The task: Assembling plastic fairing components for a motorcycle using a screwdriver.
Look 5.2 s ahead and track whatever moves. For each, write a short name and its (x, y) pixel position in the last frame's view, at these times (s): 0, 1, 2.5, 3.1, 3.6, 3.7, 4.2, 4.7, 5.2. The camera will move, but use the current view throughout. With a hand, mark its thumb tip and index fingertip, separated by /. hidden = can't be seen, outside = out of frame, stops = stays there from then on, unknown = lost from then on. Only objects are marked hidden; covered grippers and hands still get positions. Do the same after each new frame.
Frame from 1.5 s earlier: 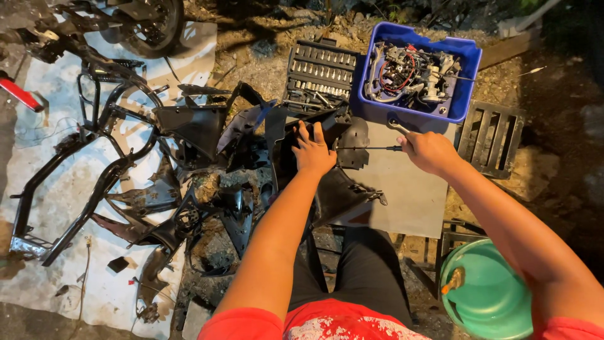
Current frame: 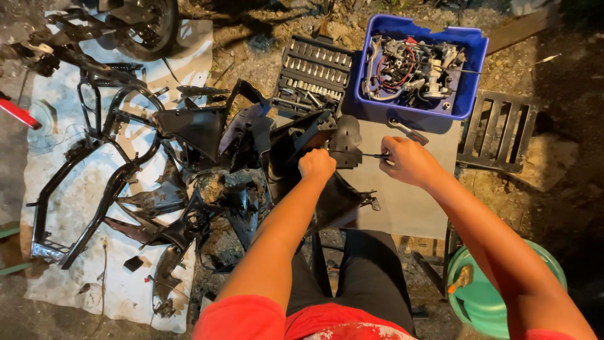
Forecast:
left hand: (327, 158)/(322, 160) (324, 161)/(325, 146) (321, 160)/(325, 143) (310, 159)/(303, 127) (313, 159)/(298, 127) (314, 159)/(298, 128) stops
right hand: (381, 163)/(387, 152) (382, 164)/(389, 153) (382, 147)/(393, 150) (382, 149)/(390, 147) (388, 160)/(389, 153) (382, 160)/(391, 157) (394, 152)/(393, 144) (389, 161)/(397, 153) (381, 162)/(389, 163)

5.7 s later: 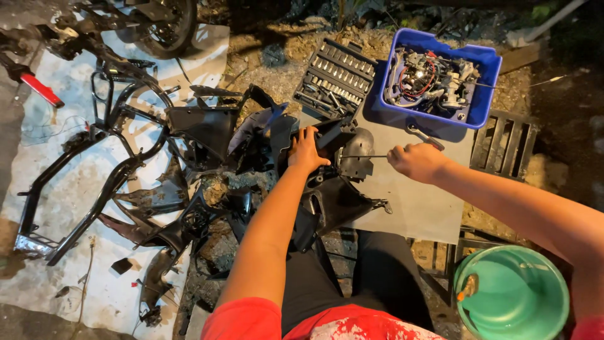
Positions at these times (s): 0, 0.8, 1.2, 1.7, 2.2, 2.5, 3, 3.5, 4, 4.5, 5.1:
right hand: (401, 163)/(396, 152) (398, 164)/(401, 160) (392, 168)/(401, 170) (390, 161)/(398, 161) (400, 165)/(399, 157) (388, 163)/(396, 165) (398, 166)/(396, 158) (388, 161)/(394, 170) (401, 172)/(389, 161) (389, 162)/(389, 170) (395, 172)/(396, 168)

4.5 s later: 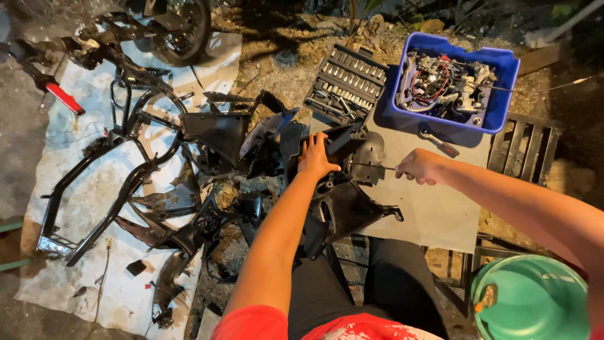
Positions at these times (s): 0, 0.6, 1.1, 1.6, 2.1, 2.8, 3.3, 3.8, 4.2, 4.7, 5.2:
long screwdriver with red and black handle: (391, 169) (389, 169) (389, 170) (402, 166) (372, 160) (372, 157) (375, 146) (369, 143) (368, 144) (370, 145) (368, 152)
right hand: (398, 170)/(399, 178) (404, 180)/(405, 176) (396, 173)/(399, 182) (380, 176)/(381, 178) (351, 174)/(352, 173) (353, 165)/(356, 171) (358, 153)/(355, 155) (360, 150)/(360, 155) (359, 152)/(358, 157) (361, 153)/(359, 156) (351, 162)/(360, 159)

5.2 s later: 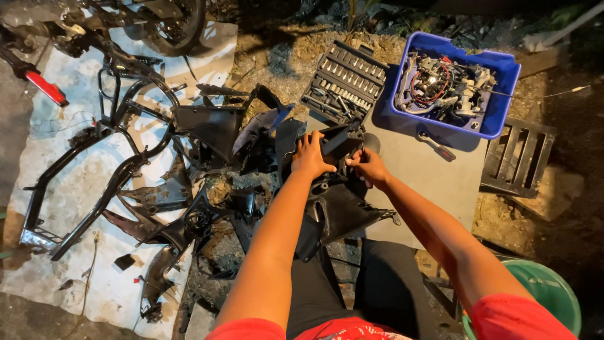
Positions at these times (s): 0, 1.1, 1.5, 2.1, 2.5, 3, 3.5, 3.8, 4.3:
long screwdriver with red and black handle: (363, 151) (394, 155) (382, 150) (368, 150) (364, 152) (410, 154) (429, 120) (424, 118) (427, 145)
right hand: (347, 162)/(356, 158) (372, 160)/(376, 165) (367, 161)/(365, 158) (349, 162)/(357, 160) (345, 160)/(358, 160) (412, 159)/(413, 158) (427, 129)/(430, 117) (423, 125)/(434, 110) (349, 163)/(344, 145)

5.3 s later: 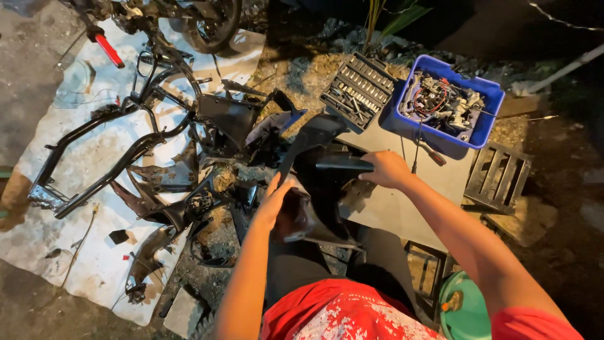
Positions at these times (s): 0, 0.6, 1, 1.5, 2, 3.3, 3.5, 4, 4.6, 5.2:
black plastic fairing panel with hinged lid: (323, 184) (353, 131) (460, 103) (550, 188) (510, 181) (496, 192) (498, 153) (487, 194) (514, 211) (516, 209)
left hand: (290, 182)/(280, 172) (206, 187)/(214, 167) (295, 199)/(303, 167) (370, 296)/(375, 273) (347, 267)/(352, 257) (379, 332)/(375, 293) (375, 302)/(354, 240) (327, 152)/(339, 122) (365, 175)/(378, 128) (357, 157)/(372, 125)
right hand: (362, 180)/(364, 167) (413, 179)/(418, 155) (425, 167)/(413, 150) (423, 196)/(401, 169) (418, 223)/(384, 190) (412, 215)/(380, 203) (414, 213)/(382, 202) (433, 250)/(403, 236) (423, 244)/(397, 232) (428, 248)/(402, 236)

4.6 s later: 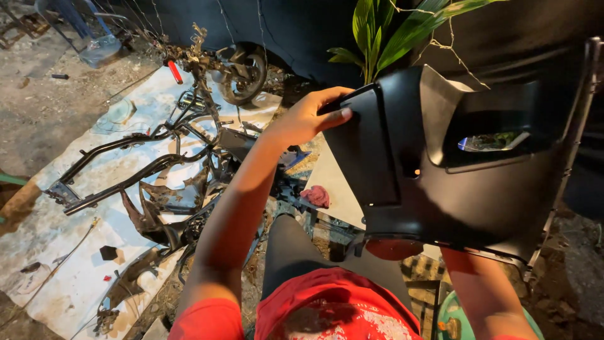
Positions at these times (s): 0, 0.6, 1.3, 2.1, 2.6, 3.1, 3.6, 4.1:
black plastic fairing panel with hinged lid: (453, 170) (453, 167) (440, 154) (445, 177) (449, 171) (445, 172) (454, 171) (458, 166)
left hand: (353, 111)/(361, 99) (349, 106)/(358, 97) (346, 104)/(338, 86) (341, 114)/(349, 109) (344, 109)/(344, 84) (342, 102)/(332, 99) (325, 109)/(320, 111) (299, 148)/(289, 130)
right hand: (400, 233)/(378, 224) (403, 233)/(382, 225) (403, 234)/(384, 226) (406, 232)/(389, 226) (403, 229)/(386, 223) (407, 226)/(392, 222) (408, 223)/(394, 219) (397, 163)/(383, 163)

